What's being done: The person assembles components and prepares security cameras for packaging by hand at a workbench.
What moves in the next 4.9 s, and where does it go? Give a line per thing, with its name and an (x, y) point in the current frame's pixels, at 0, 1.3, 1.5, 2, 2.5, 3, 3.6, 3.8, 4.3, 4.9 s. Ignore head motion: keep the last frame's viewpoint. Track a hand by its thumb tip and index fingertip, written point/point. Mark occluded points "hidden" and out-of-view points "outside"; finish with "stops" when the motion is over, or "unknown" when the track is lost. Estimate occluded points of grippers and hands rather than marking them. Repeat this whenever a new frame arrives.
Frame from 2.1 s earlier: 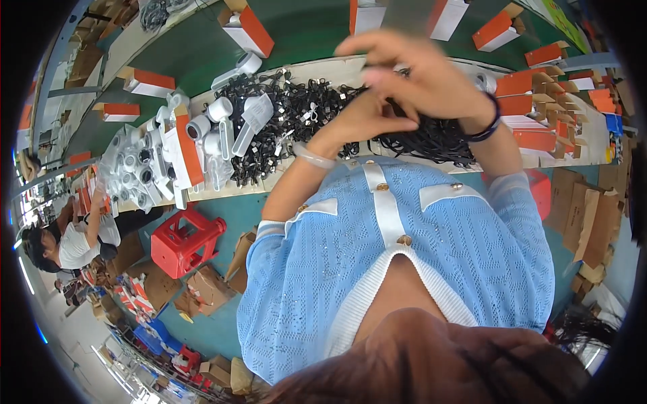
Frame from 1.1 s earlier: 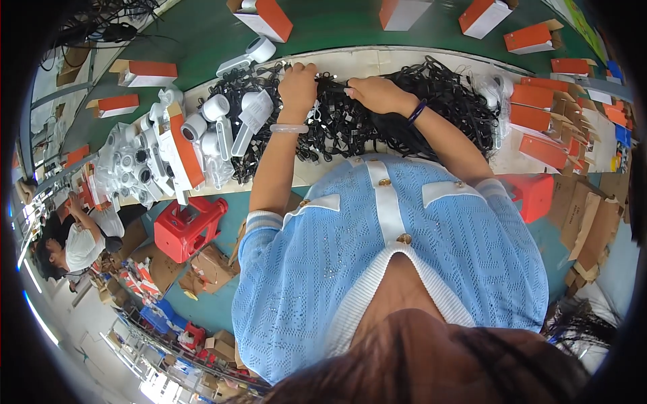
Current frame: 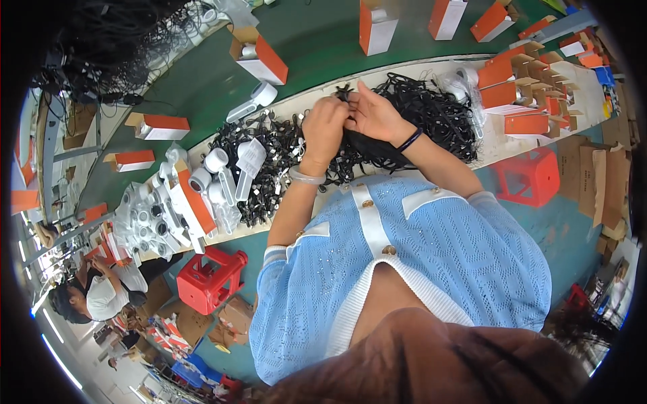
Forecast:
white handheld device with round head: (254, 102) (254, 102) (254, 102) (254, 102) (254, 102) (254, 102) (254, 102) (254, 102) (254, 102) (349, 77)
black lanyard: hidden hidden (358, 103) (328, 107) (321, 113) (340, 109) (329, 106) (333, 113) (358, 95) hidden
left hand: (341, 110)/(344, 105) (361, 113)/(358, 111) (355, 106)/(356, 107) (321, 116)/(321, 100) (323, 111)/(318, 105) (327, 120)/(331, 115) (316, 105)/(315, 103) (330, 116)/(328, 114) (353, 100)/(350, 92) (343, 95)/(333, 81)
right hand: (355, 85)/(344, 98) (395, 69)/(384, 58) (366, 107)/(357, 88) (334, 106)/(314, 90) (349, 101)/(349, 90) (350, 108)/(354, 104) (344, 117)/(347, 112) (343, 108)/(341, 105) (361, 86)/(354, 85) (377, 6)/outside

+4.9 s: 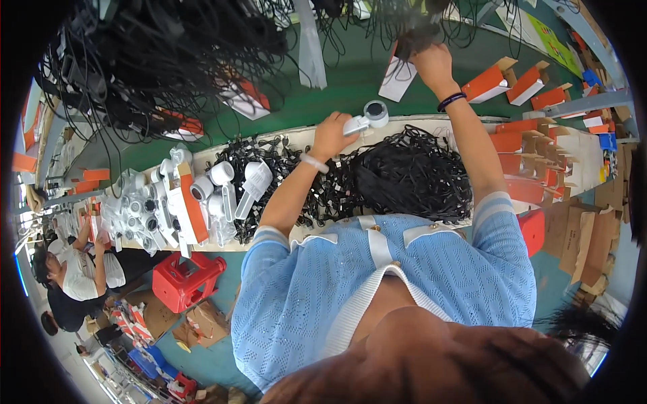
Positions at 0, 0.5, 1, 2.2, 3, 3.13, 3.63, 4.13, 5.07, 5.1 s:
white handheld device with round head: (365, 120) (322, 98) hidden hidden hidden hidden hidden hidden hidden hidden
open orange and white box: (398, 76) (415, 69) (412, 75) (410, 78) (469, 143) stops
black lanyard: hidden hidden hidden hidden hidden (367, 165) (385, 155) (364, 184) (350, 145) (350, 144)
left hand: (355, 135)/(348, 119) (317, 79)/(321, 84) (211, 68)/(217, 58) (247, 46)/(241, 45) (359, 166)/(362, 159) (361, 167)/(364, 161) (378, 150)/(377, 141) (370, 190)/(376, 176) (335, 156)/(337, 151) (334, 156)/(335, 151)
right hand: (407, 55)/(409, 46) (402, 60)/(406, 61) (410, 70)/(419, 62) (441, 66)/(449, 50) (428, 156)/(431, 142) (416, 170)/(417, 160) (375, 167)/(368, 150) (358, 176)/(340, 159) (358, 144)/(363, 142) (359, 142)/(363, 140)

